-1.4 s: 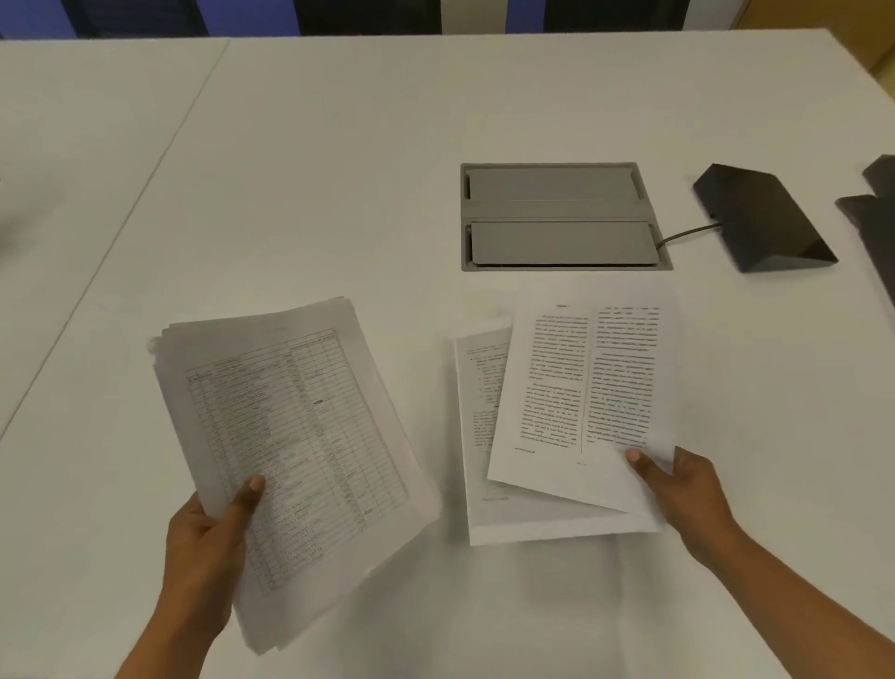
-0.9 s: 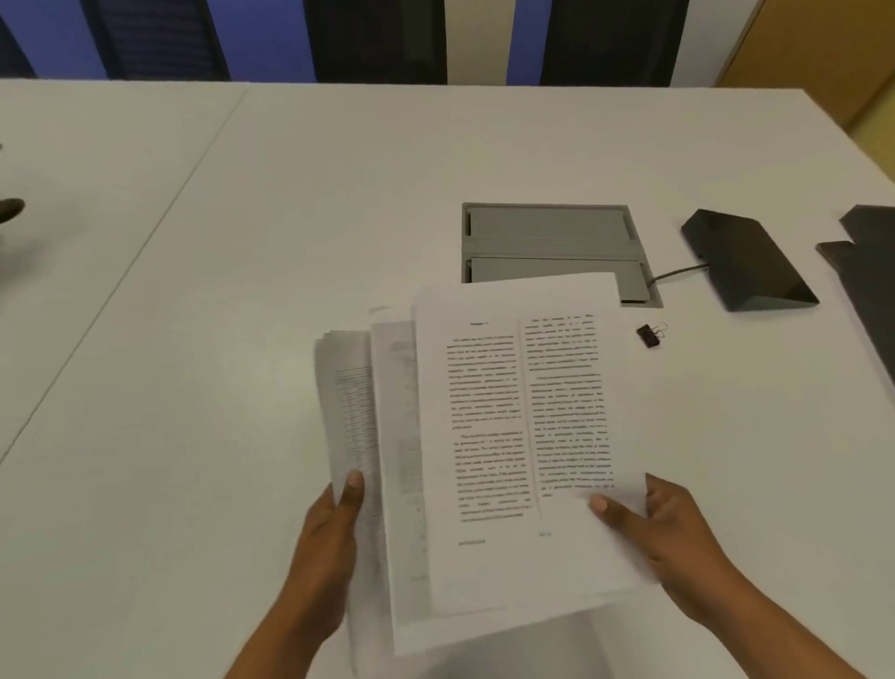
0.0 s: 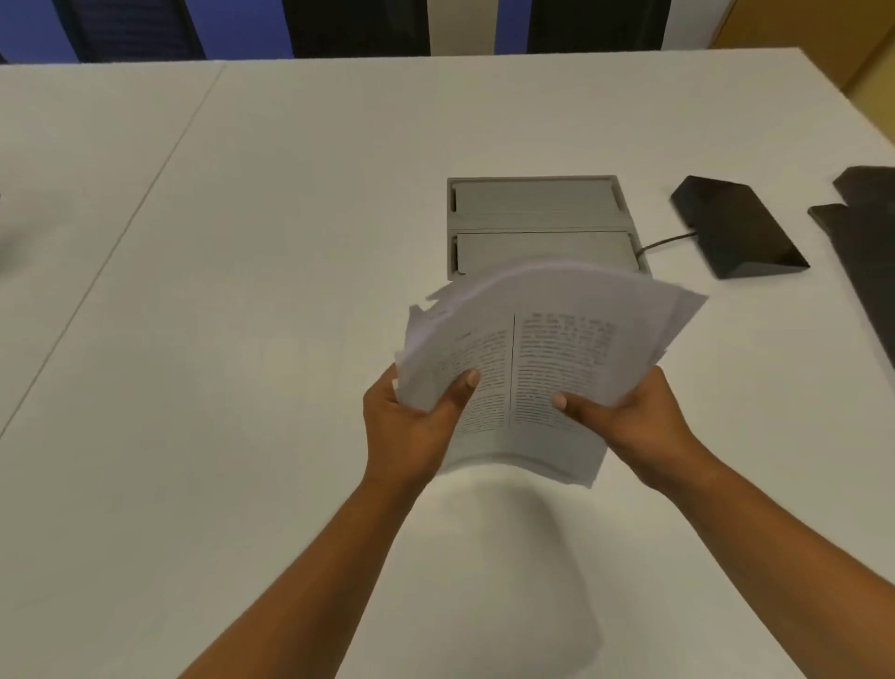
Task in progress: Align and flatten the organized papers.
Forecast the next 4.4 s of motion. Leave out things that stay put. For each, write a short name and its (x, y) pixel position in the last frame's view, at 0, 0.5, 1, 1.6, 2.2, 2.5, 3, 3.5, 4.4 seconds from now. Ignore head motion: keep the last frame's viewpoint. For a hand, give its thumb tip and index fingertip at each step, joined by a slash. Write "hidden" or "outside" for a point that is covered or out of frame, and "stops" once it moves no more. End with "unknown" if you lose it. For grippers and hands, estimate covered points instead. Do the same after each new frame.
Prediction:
stack of printed papers: (524, 367) (530, 390) (511, 408) (546, 355) (555, 355) (510, 339) (552, 374) (549, 365) (563, 347)
left hand: (476, 376)/(455, 343) (438, 334)/(472, 346) (415, 367)/(448, 348) (498, 380)/(488, 335) (515, 354)/(519, 332) (480, 348)/(476, 337) (433, 344)/(430, 326) (477, 364)/(482, 342) (516, 290)/(458, 203)
right hand: (553, 399)/(558, 353) (572, 393)/(580, 344) (561, 419)/(565, 377) (583, 380)/(585, 351) (579, 378)/(588, 344) (593, 390)/(621, 389) (635, 405)/(626, 386) (625, 381)/(620, 357) (605, 337)/(595, 333)

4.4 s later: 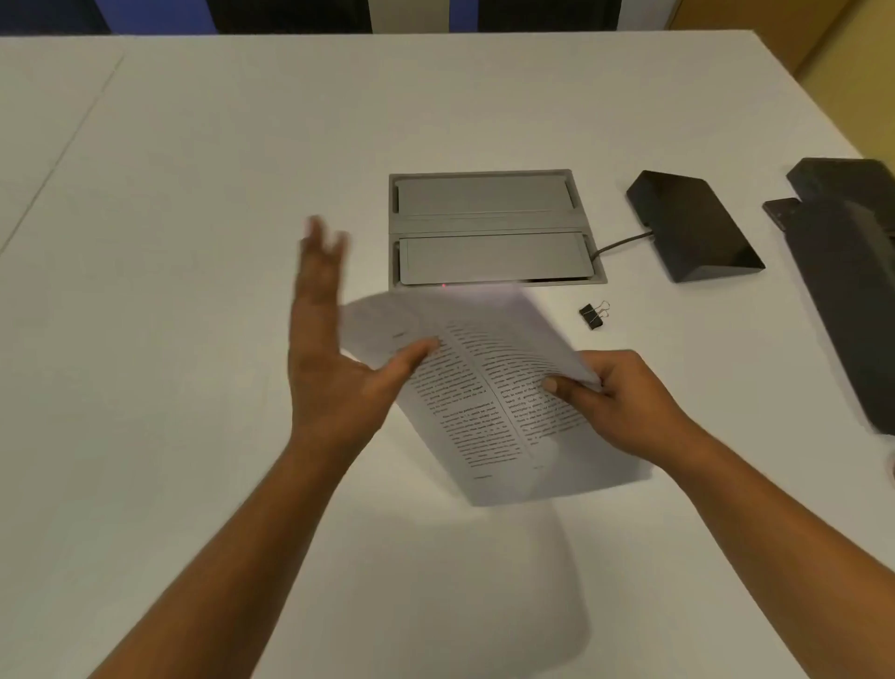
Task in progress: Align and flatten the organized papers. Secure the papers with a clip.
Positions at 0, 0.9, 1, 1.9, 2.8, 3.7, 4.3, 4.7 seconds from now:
stack of printed papers: (496, 392) (486, 394) (484, 385) (470, 413) (464, 413) (464, 412) stops
black binder clip: (592, 316) (592, 316) (592, 316) (592, 316) (589, 314) (448, 297) (422, 313) (418, 314)
left hand: (433, 335)/(351, 234) (442, 377)/(436, 345) (447, 381)/(438, 348) (405, 326)/(406, 312) (399, 340)/(401, 335) stops
right hand: (543, 379)/(531, 377) (539, 396)/(542, 356) (524, 402)/(530, 358) (502, 409)/(497, 404) (592, 303)/(603, 308) (458, 309)/(452, 286) (431, 306)/(422, 300) (426, 323)/(411, 297)

